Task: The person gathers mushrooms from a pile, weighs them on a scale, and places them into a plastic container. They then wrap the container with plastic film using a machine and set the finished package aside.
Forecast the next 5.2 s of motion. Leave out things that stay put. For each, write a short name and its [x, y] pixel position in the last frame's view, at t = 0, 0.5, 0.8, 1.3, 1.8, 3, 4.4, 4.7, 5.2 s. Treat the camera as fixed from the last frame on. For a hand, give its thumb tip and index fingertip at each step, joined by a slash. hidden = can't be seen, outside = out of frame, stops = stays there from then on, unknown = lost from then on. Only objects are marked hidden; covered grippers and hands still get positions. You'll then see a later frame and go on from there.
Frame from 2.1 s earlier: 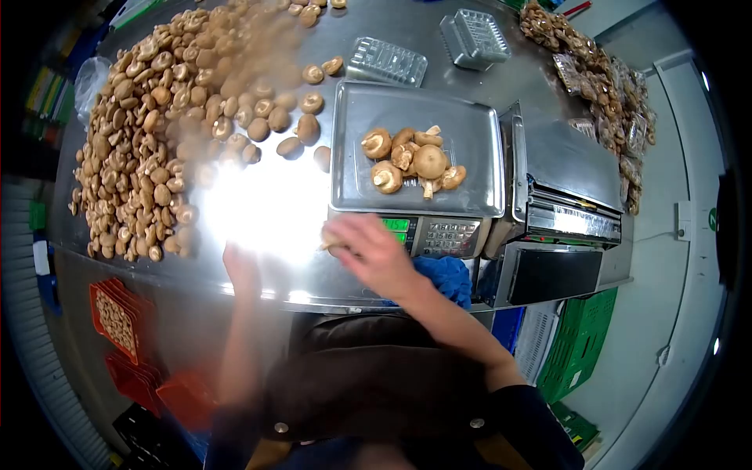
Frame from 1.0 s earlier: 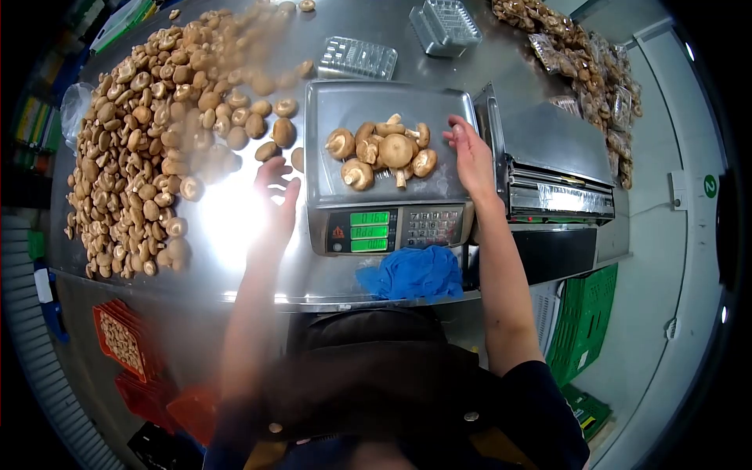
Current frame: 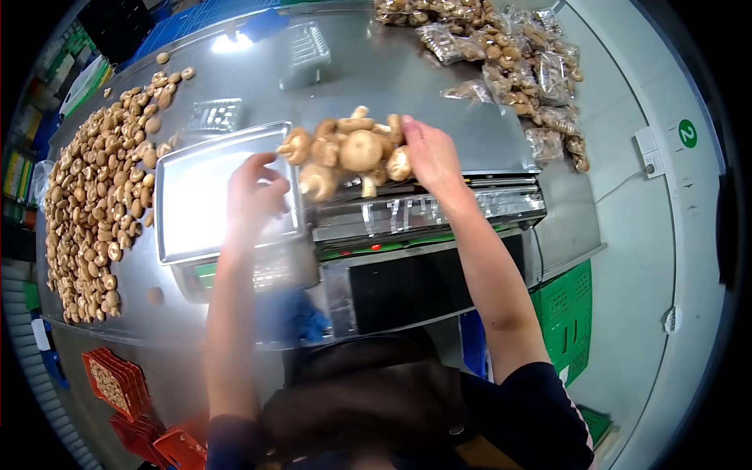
clear plastic mushroom tray: [348, 155] [441, 143] [453, 139] [453, 139] [473, 173] [400, 355] hidden hidden hidden
clear plastic mushroom tray: hidden hidden hidden hidden hidden hidden hidden [147, 140] [166, 132]
brown mushroom: [399, 163] [476, 157] [483, 156] [483, 156] hidden hidden hidden hidden hidden
clear plastic film sheet: hidden hidden [452, 207] [526, 141] [470, 172] [399, 352] hidden hidden hidden
left hand: [282, 184]/[274, 157] [388, 149]/[379, 130] [347, 214]/[379, 184] [309, 112]/[333, 108] [415, 151]/[403, 163] [355, 340]/[353, 345] [225, 315]/[226, 308] [157, 314]/[143, 294] [126, 277]/[115, 262]
right hand: [409, 117]/[404, 135] [489, 125]/[479, 145] [531, 198]/[518, 184] [609, 145]/[595, 137] [515, 153]/[517, 166] [415, 334]/[410, 347] [533, 83]/[510, 76] [237, 183]/[240, 179] [194, 129]/[189, 102]

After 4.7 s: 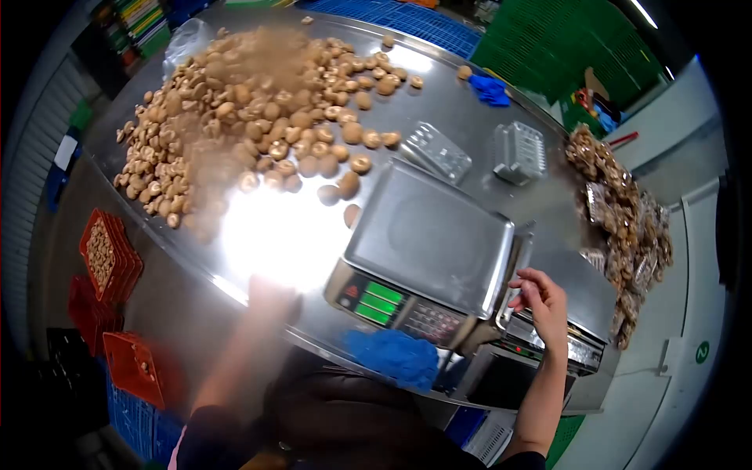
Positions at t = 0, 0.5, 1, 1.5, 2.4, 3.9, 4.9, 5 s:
clear plastic mushroom tray: [437, 153] [416, 140] [421, 137] [357, 119] [217, 209] [399, 220] [410, 234] [410, 234]
left hand: [289, 293]/[289, 267] [251, 221]/[250, 197] [249, 204]/[244, 185] [269, 189]/[246, 156] [190, 202]/[192, 197] [355, 228]/[357, 207] [306, 207]/[309, 184] [310, 210]/[306, 190]
right hand: [527, 282]/[519, 274] [438, 160]/[449, 133] [432, 167]/[448, 138] [367, 152]/[378, 105] [242, 203]/[240, 207] [446, 244]/[449, 228] [397, 227]/[397, 207] [335, 198]/[334, 178]

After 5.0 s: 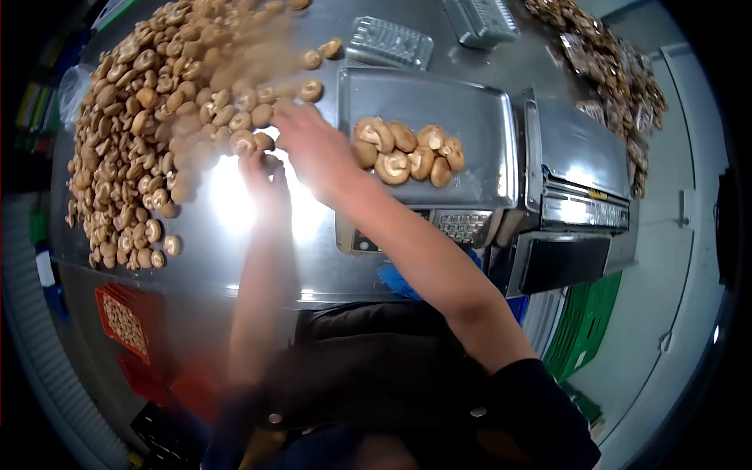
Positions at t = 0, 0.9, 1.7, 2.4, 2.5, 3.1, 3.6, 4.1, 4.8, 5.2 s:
clear plastic mushroom tray: [408, 153] [408, 153] [409, 154] [593, 161] [606, 165] [614, 171] [614, 171] [626, 205] [571, 279] [522, 318]
brown mushroom: [305, 117] [305, 117] [403, 147] [583, 154] [603, 160] [622, 173] [622, 173] [628, 200] [572, 283] [522, 321]
clear plastic film sheet: hidden hidden hidden hidden hidden [609, 218] [663, 207] [627, 203] [576, 275] [525, 314]
left hand: [278, 169]/[263, 150] [281, 214]/[268, 195] [350, 163]/[342, 132] [559, 175]/[549, 140] [579, 173]/[573, 142] [576, 208]/[592, 196] [644, 178]/[642, 176] [618, 180]/[612, 186] [549, 254]/[544, 269] [516, 309]/[510, 311]
right hand: [298, 149]/[286, 128] [409, 186]/[422, 149] [430, 156]/[472, 133] [607, 175]/[619, 142] [619, 176]/[626, 151] [629, 221]/[631, 208] [675, 208]/[672, 201] [643, 193]/[638, 197] [602, 258]/[597, 269] [535, 305]/[531, 306]

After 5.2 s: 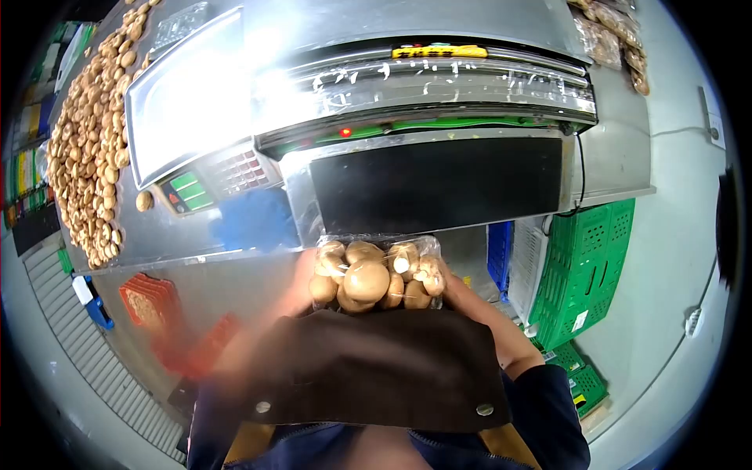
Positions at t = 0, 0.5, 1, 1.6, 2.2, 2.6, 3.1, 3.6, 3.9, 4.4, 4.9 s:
clear plastic mushroom tray: [376, 275] [335, 388] [387, 40] hidden hidden hidden hidden hidden hidden hidden hidden
clear plastic mushroom tray: [180, 26] [180, 26] [180, 26] [148, 46] [130, 55] [130, 55] [153, 46] [70, 112] [108, 211] [123, 178] [112, 159]
brown mushroom: hidden hidden hidden hidden [129, 78] [152, 69] hidden hidden hidden hidden hidden
clear plastic film sheet: [376, 270] [328, 386] [388, 40] hidden hidden hidden hidden hidden hidden hidden hidden
left hand: [343, 263]/[343, 265] [341, 418]/[404, 372] [181, 236]/[202, 229] [136, 199]/[125, 183] [116, 159]/[112, 155] [129, 193]/[118, 179] [131, 155]/[129, 149] [92, 178]/[75, 172] [102, 219]/[109, 218] [118, 195]/[121, 190] [111, 186]/[109, 177]
right hand: [401, 256]/[396, 258] [369, 272]/[365, 268] [489, 39]/[447, 34] [115, 80]/[129, 69] [103, 136]/[110, 128] [150, 73]/[162, 63] [167, 49]/[158, 22] [81, 129]/[77, 100] [95, 173]/[114, 182] [128, 154]/[131, 152] [120, 139]/[121, 136]

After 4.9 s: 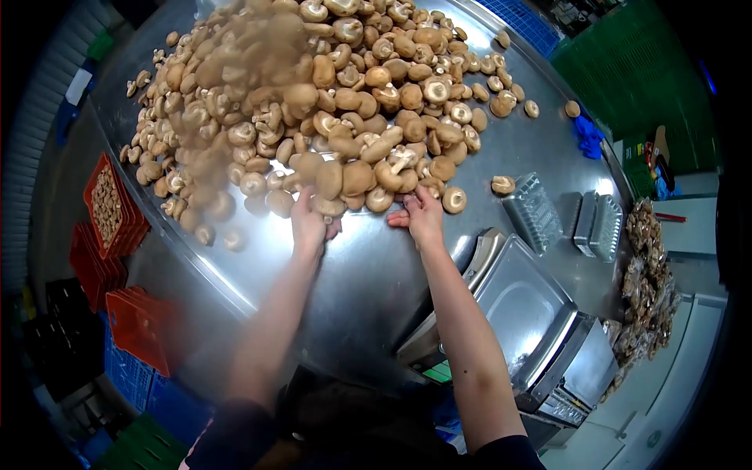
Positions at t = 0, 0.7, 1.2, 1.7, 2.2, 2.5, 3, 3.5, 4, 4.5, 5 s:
clear plastic mushroom tray: [367, 188] [462, 306] [507, 340] stops
large brown mushroom: hidden hidden hidden hidden [533, 325] [533, 325] [544, 329] [525, 357] stops
left hand: [324, 205]/[327, 186] [416, 317]/[419, 293] [473, 335]/[489, 316] [508, 353]/[515, 343] [379, 370]/[382, 347] [328, 305]/[325, 290] [347, 319]/[324, 290] [495, 322]/[523, 311] [514, 370]/[532, 341] [514, 364]/[529, 334] [432, 249]/[434, 226]
right hand: [407, 195]/[402, 184] [500, 331]/[513, 313] [520, 365]/[538, 352] [537, 376]/[560, 367] [408, 413]/[421, 394] [505, 384]/[515, 376] [531, 340]/[551, 311] [516, 365]/[538, 350] [539, 350]/[553, 336] [550, 351]/[561, 328] [569, 369]/[576, 351]

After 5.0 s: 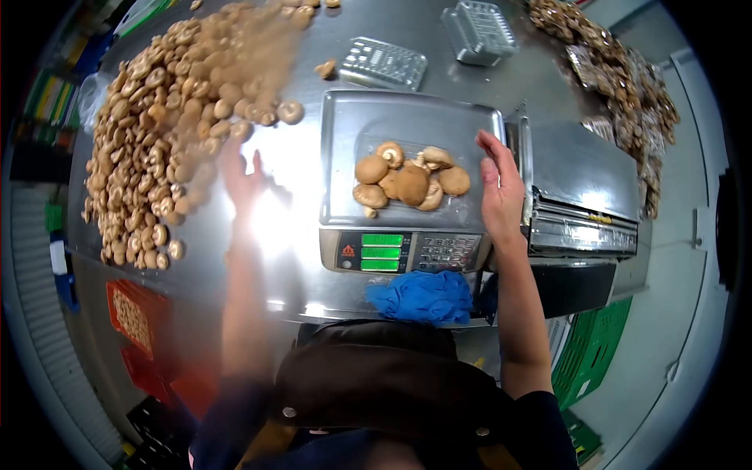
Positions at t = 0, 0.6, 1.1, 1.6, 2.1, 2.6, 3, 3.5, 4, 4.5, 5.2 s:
clear plastic mushroom tray: [410, 177] [410, 177] [410, 177] [410, 177] [410, 177] [466, 187] [603, 186] [626, 195] [626, 195] [629, 223] [571, 309]
large brown mushroom: [410, 184] [410, 184] [418, 188] [426, 191] [410, 183] [464, 195] [609, 189] [627, 198] [627, 198] [629, 234] [569, 314]
clear plastic film sheet: hidden hidden hidden hidden hidden hidden hidden [611, 242] [671, 232] [629, 217] [574, 305]
left hand: [257, 154]/[242, 137] [297, 162]/[301, 145] [361, 188]/[363, 158] [406, 166]/[421, 150] [347, 181]/[330, 162] [421, 196]/[400, 176] [594, 179]/[573, 164] [570, 229]/[596, 217] [641, 203]/[638, 202] [614, 187]/[604, 190] [538, 280]/[526, 300]
right hand: [485, 158]/[485, 135] [479, 189]/[476, 174] [390, 238]/[403, 184] [428, 215]/[445, 179] [484, 197]/[505, 170] [513, 181]/[524, 154] [629, 182]/[622, 172] [637, 242]/[638, 230] [688, 238]/[688, 228] [653, 212]/[648, 218] [606, 286]/[599, 302]

